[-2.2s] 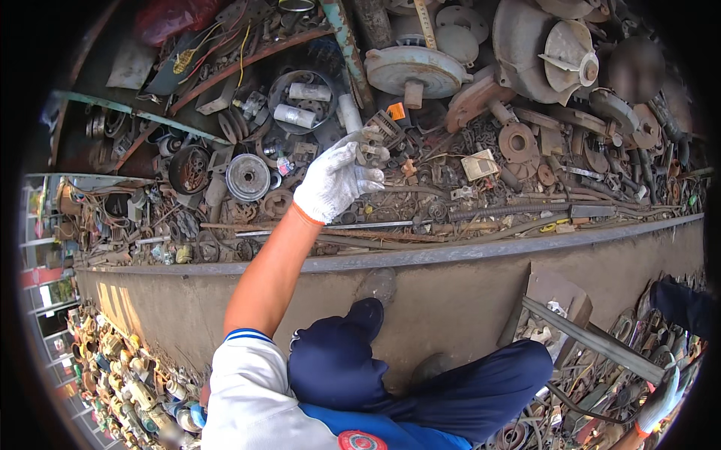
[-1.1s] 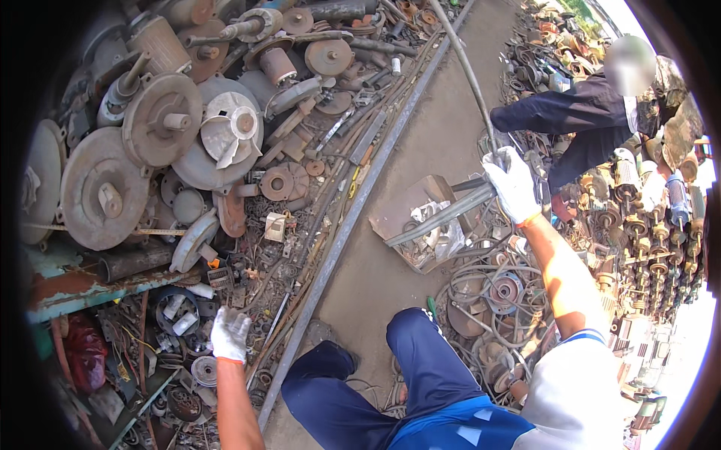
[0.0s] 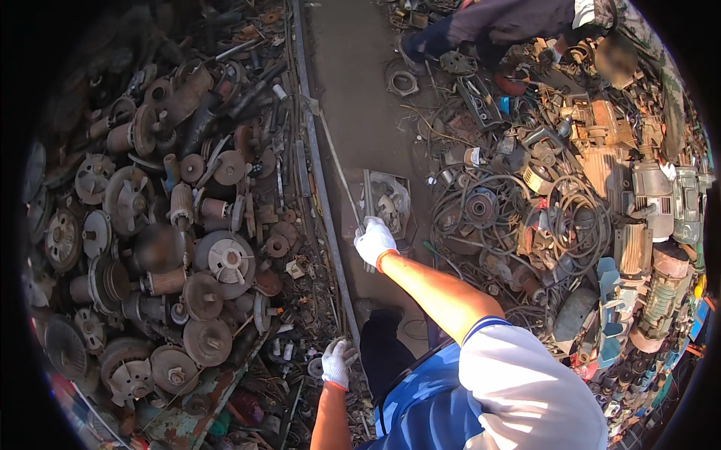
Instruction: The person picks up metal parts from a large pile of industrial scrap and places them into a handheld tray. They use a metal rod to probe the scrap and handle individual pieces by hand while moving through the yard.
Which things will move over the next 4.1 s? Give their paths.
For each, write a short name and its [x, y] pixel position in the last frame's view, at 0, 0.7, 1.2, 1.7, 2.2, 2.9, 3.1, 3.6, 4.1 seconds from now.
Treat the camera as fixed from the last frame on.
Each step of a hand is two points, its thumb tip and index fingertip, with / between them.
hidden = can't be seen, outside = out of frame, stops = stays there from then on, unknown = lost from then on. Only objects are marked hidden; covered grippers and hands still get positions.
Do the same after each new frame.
metal tray with long strap handle: [381, 206] [315, 190] [310, 123] [258, 75] [248, 34] outside outside outside outside
long metal probing rod: [338, 169] [352, 91] [255, 14] outside outside outside outside outside outside
left hand: [340, 342]/[341, 338] [337, 224]/[339, 203] [242, 105]/[247, 104] [189, 36]/[198, 42] outside outside unknown
right hand: [358, 233]/[365, 224] [316, 161]/[322, 161] [259, 67]/[266, 66] [383, 11]/[388, 14] outside outside outside outside outside

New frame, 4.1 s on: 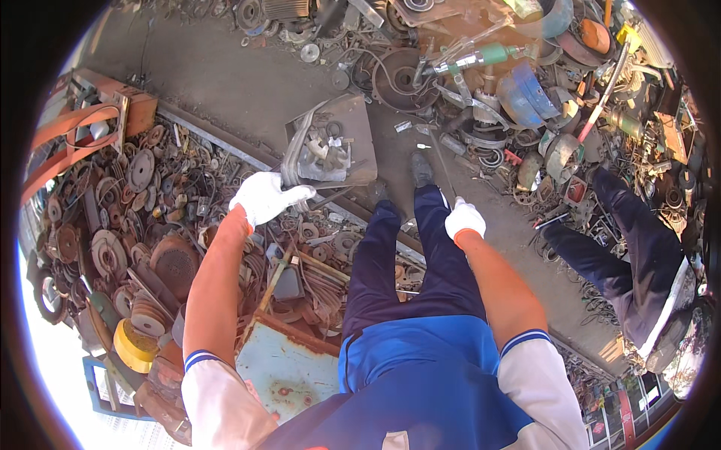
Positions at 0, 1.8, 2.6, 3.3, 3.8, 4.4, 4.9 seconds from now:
metal tray with long strap handle: [331, 143] [312, 140] [291, 144] [238, 193] [213, 205] [122, 179] [104, 176]
long metal probing rod: [444, 169] [406, 192] [366, 160] [354, 147] [384, 89] [267, 28] [219, 7]
left hand: [309, 195]/[290, 196] [306, 150]/[283, 160] [269, 178]/[251, 190] [199, 265]/[210, 277] [176, 285]/[186, 284] [120, 250]/[128, 250] [105, 216]/[117, 214]
right hand: [457, 211]/[460, 205] [389, 234]/[398, 220] [374, 204]/[383, 186] [395, 183]/[391, 170] [424, 147]/[421, 134] [304, 35]/[304, 38] [244, 2]/[249, 1]

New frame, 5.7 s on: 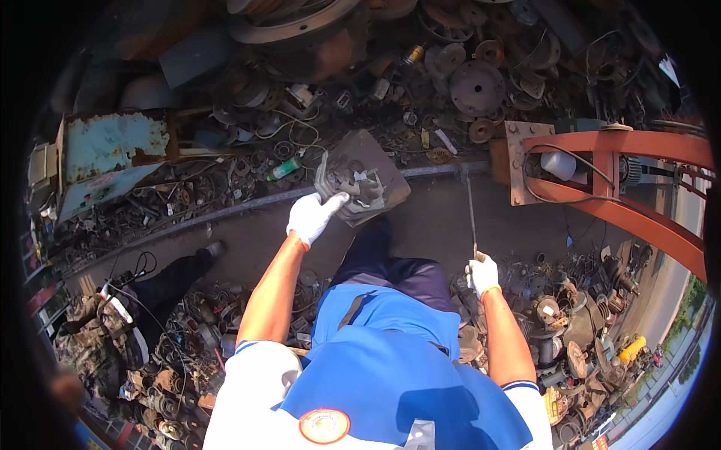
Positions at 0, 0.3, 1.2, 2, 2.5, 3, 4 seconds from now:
metal tray with long strap handle: [363, 177] [379, 178] [372, 164] [328, 176] [313, 196] [264, 238] [226, 260]
long metal probing rod: [471, 214] [475, 168] [477, 133] [360, 119] [321, 124] [239, 176] [198, 234]
left hand: [346, 198]/[326, 213] [377, 194]/[356, 210] [358, 182]/[367, 214] [299, 187]/[323, 201] [257, 246]/[276, 247] [219, 298]/[234, 298] [187, 280]/[198, 294]
right hand: [470, 261]/[473, 252] [480, 204]/[479, 199] [507, 156]/[506, 157] [439, 141]/[423, 130] [376, 115]/[367, 113] [272, 169]/[272, 161] [209, 236]/[209, 229]

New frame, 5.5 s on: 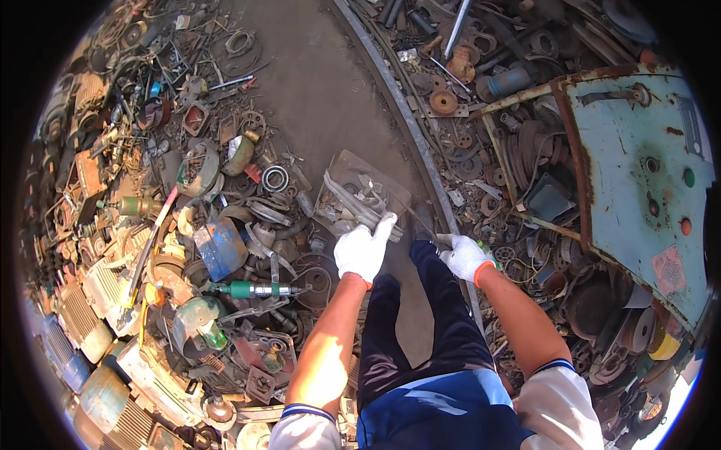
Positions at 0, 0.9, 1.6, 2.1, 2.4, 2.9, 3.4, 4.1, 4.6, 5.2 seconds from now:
metal tray with long strap handle: [360, 198] [322, 98] [327, 78] stops
long metal probing rod: [415, 217] [455, 83] [457, 222] [469, 281] [473, 280] hidden hidden hidden hidden hidden
gray metal plate with dark spot: hidden [415, 100] [415, 100] [415, 100] [412, 101] [408, 102] [404, 104] [426, 99] [451, 116] [467, 128]
rusty orange pulley wheel: [443, 102] [443, 102] [443, 102] [443, 102] [443, 102] [443, 102] [442, 106] [476, 49] stops
mottled white metal plate: [408, 55] [408, 55] [408, 55] [408, 55] [408, 55] [408, 55] [408, 55] [408, 55] [408, 55] [425, 78]
left hand: [391, 218]/[368, 242] [254, 91]/[251, 97] [261, 21]/[241, 3] [404, 106]/[407, 93] [412, 117]/[408, 101] [415, 107]/[411, 100] [402, 99]/[408, 106] [419, 99]/[425, 104] [446, 121]/[443, 132] [412, 56]/[409, 51]
right hand: [444, 254]/[439, 237] [469, 139]/[472, 125] [451, 272]/[461, 262] [427, 309]/[440, 310] [434, 281]/[446, 289] [461, 146]/[466, 146] [448, 110]/[459, 118] [431, 93]/[427, 91] [450, 116]/[451, 111] [464, 125]/[465, 122]

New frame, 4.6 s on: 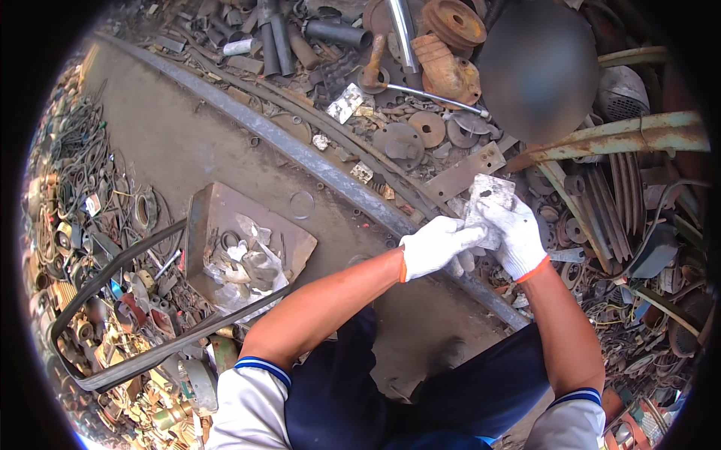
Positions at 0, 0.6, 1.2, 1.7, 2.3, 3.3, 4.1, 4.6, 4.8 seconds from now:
gray metal plate with dark spot: [487, 205] [525, 219] [477, 213] [500, 215] [505, 214] [508, 213] [520, 219] [515, 220] [513, 217]
mottled white metal plate: [345, 102] [398, 138] [466, 195] [495, 188] [500, 185] [504, 183] [517, 189] [511, 187] [506, 181]
small brown plate with holes: hidden hidden hidden hidden [402, 150] [410, 114] stops
small white metal lump: [320, 142] [320, 142] [320, 142] [320, 142] [320, 142] [370, 139] hidden hidden hidden
small tan metal fragment: [365, 112] [365, 112] [365, 112] [365, 112] [365, 112] [365, 112] [342, 106] [329, 102] [287, 90]
left hand: [483, 229]/[483, 245] [354, 100]/[346, 92] [476, 217]/[478, 210] [357, 158]/[342, 151] [394, 142]/[402, 137] [367, 140]/[374, 134] [361, 114]/[367, 104] [337, 111]/[335, 105] [290, 107]/[292, 99]
right hand: [485, 206]/[480, 191] [519, 217]/[516, 203] [476, 212]/[480, 184] [500, 209]/[504, 189] [505, 207]/[509, 186] [512, 206]/[513, 186] [522, 217]/[524, 197] [516, 217]/[520, 192] [515, 213]/[515, 186]

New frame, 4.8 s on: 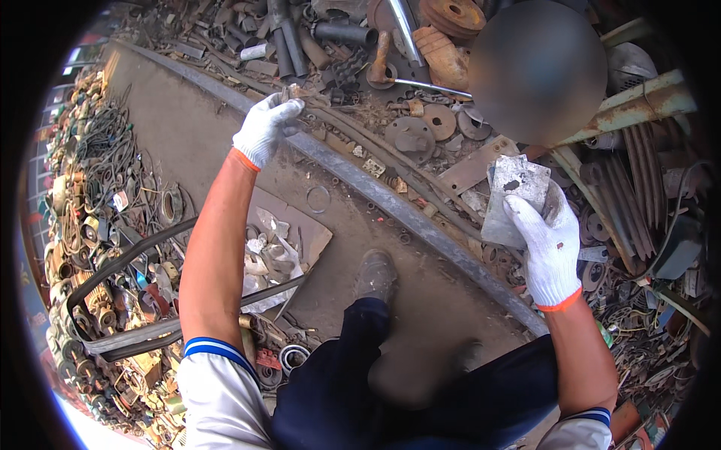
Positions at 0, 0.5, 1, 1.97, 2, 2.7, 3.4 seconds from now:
gray metal plate with dark spot: [514, 202] [545, 202] [543, 200] [615, 185] [618, 191] [629, 250] [629, 256]
mottled white metal plate: [506, 166] hidden hidden [609, 144] [613, 149] [639, 213] [641, 217]
flat rusty bar with holes: [477, 166] [477, 166] [477, 166] [477, 166] [477, 166] [483, 118] [499, 106]
left hand: [297, 107]/[299, 100] [278, 188]/[267, 180] [354, 152]/[348, 147] [393, 160]/[382, 143] [406, 167]/[396, 148] [473, 141]/[458, 110] [476, 203]/[455, 185]
right hand: [514, 197]/[515, 170] [547, 199]/[548, 168] [547, 196]/[551, 169] [622, 186]/[620, 163] [624, 192]/[625, 168] [626, 253]/[638, 225] [626, 263]/[638, 234]

